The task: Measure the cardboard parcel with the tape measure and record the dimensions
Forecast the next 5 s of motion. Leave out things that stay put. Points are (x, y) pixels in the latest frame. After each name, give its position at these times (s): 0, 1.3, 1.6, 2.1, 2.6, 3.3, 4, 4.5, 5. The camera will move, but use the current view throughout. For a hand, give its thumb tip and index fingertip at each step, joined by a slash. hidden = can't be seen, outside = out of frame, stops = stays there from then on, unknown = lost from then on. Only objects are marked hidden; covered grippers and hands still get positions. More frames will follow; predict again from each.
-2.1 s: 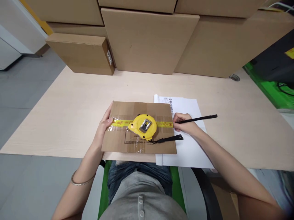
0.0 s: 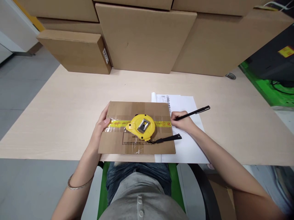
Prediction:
yellow tape measure: (142, 126) (142, 126) (142, 126) (142, 126) (142, 126) (142, 126) (142, 126) (120, 124) (128, 120)
black pen: (192, 113) (192, 113) (193, 113) (192, 113) (192, 113) (181, 106) (162, 101) stops
left hand: (111, 116)/(113, 104) (112, 115)/(114, 104) (112, 116)/(113, 103) (112, 116)/(113, 103) (112, 116)/(113, 103) (111, 116)/(113, 102) (112, 116)/(114, 103) (98, 111)/(119, 109) (110, 119)/(119, 110)
right hand: (166, 120)/(176, 123) (167, 120)/(177, 123) (167, 120)/(177, 122) (168, 120)/(178, 122) (168, 121)/(177, 123) (171, 109)/(182, 120) (171, 105)/(175, 104) (120, 134)/(121, 115) (132, 127)/(122, 111)

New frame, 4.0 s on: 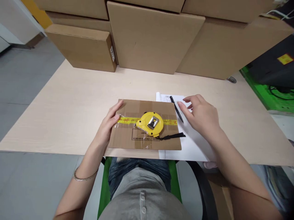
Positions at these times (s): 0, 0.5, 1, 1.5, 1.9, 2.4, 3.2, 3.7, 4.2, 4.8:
small cardboard parcel with yellow tape: (146, 125) (147, 127) (146, 127) (146, 124) (146, 124) (147, 127) (145, 125) (147, 118) (149, 119) (150, 122)
yellow tape measure: (151, 123) (132, 120) (139, 116) (194, 118) (193, 117) (133, 114) (197, 113) (209, 130) (224, 124) (127, 105)
left hand: (121, 113)/(121, 100) (107, 107)/(126, 106) (119, 116)/(126, 107) (119, 115)/(125, 108) (118, 116)/(124, 108) (105, 108)/(123, 106) (108, 105)/(130, 108) (111, 111)/(117, 96) (111, 114)/(120, 101) (110, 106)/(120, 100)
right hand: (177, 104)/(179, 104) (131, 130)/(131, 112) (141, 124)/(132, 108) (193, 126)/(191, 109) (189, 125)/(188, 109) (129, 122)/(131, 113) (193, 106)/(185, 110) (204, 126)/(196, 124) (201, 144)/(205, 118) (122, 116)/(117, 104)

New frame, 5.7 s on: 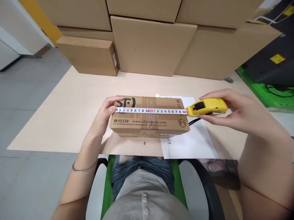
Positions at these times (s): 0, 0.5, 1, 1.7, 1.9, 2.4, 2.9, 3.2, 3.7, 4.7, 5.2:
small cardboard parcel with yellow tape: (149, 116) (151, 119) (149, 113) (150, 120) (149, 120) (153, 122) (156, 119) (155, 119) (155, 121) (147, 121) (145, 121)
yellow tape measure: (208, 108) (132, 102) (204, 98) (165, 77) (156, 75) (146, 87) (181, 88) (181, 89) (152, 87) (190, 107) (164, 120)
left hand: (115, 107)/(122, 99) (104, 107)/(122, 99) (116, 123)/(119, 102) (145, 168)/(147, 125) (96, 105)/(123, 90) (133, 90)/(139, 88) (136, 95)/(140, 90) (136, 95)/(139, 89) (131, 100)/(137, 87) unknown
right hand: (199, 117)/(200, 103) (128, 112)/(133, 105) (195, 93)/(199, 100) (156, 75)/(159, 77) (143, 78)/(147, 68) (140, 98)/(136, 82) (175, 99)/(174, 82) (175, 99)/(174, 83) (146, 98)/(149, 84) (183, 102)/(189, 107) (158, 116)/(166, 111)

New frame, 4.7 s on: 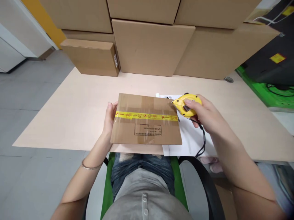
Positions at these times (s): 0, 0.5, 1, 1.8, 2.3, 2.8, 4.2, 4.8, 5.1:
yellow tape measure: (188, 105) (162, 117) (153, 119) stops
black pen: (168, 98) (168, 98) (168, 98) (194, 98) (197, 113) (194, 112) (200, 111) (175, 106) (169, 99)
right hand: (181, 100)/(187, 105) (156, 113)/(164, 109) (174, 97)/(181, 104) (181, 104)/(180, 110) (171, 119)/(179, 119) (172, 119)/(179, 121) (173, 115)/(181, 118) (173, 115)/(182, 122) (178, 102)/(178, 102)

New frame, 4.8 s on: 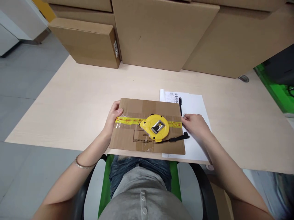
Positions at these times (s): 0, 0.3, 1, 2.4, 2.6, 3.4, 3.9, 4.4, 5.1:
small cardboard parcel with yellow tape: (148, 126) (148, 126) (149, 129) (149, 126) (149, 127) (147, 125) (154, 116) (152, 119) (153, 121)
yellow tape measure: (156, 127) (156, 127) (120, 113) (165, 117) (139, 116) (199, 116) hidden hidden (174, 108)
black pen: (181, 107) (175, 100) stops
left hand: (122, 108)/(124, 104) (124, 109)/(123, 98) (111, 105)/(125, 106) (119, 114)/(127, 105) (111, 109)/(126, 106) (116, 103)/(129, 109) (107, 103)/(115, 89) (109, 101)/(124, 102) (114, 106)/(123, 104)
right hand: (177, 117)/(187, 125) (186, 106)/(185, 105) (121, 121)/(112, 105) (160, 126)/(161, 115) (136, 123)/(136, 113) (197, 105)/(186, 109) unknown

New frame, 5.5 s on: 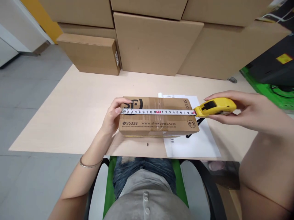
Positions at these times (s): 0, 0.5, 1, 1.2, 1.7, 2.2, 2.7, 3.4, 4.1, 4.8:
small cardboard parcel with yellow tape: (158, 117) (158, 118) (158, 117) (160, 117) (160, 120) (157, 121) (159, 120) (159, 119) (159, 121) (161, 129)
yellow tape measure: (216, 108) (168, 107) (229, 93) (215, 107) (174, 79) (160, 84) (195, 90) (195, 93) (159, 84) (213, 85)
left hand: (123, 107)/(128, 105) (116, 105)/(128, 104) (118, 118)/(126, 98) (121, 124)/(122, 94) (155, 161)/(153, 121) (131, 77)/(154, 85) (148, 92)/(152, 88) (149, 93)/(152, 88) (131, 82)/(150, 83) (124, 119)/(116, 98)
right hand: (207, 117)/(205, 104) (160, 118)/(167, 110) (220, 94)/(209, 100) (212, 99)/(203, 105) (170, 73)/(167, 79) (149, 94)/(152, 83) (183, 99)/(185, 90) (184, 102)/(187, 93) (148, 92)/(155, 80) (211, 75)/(201, 81)

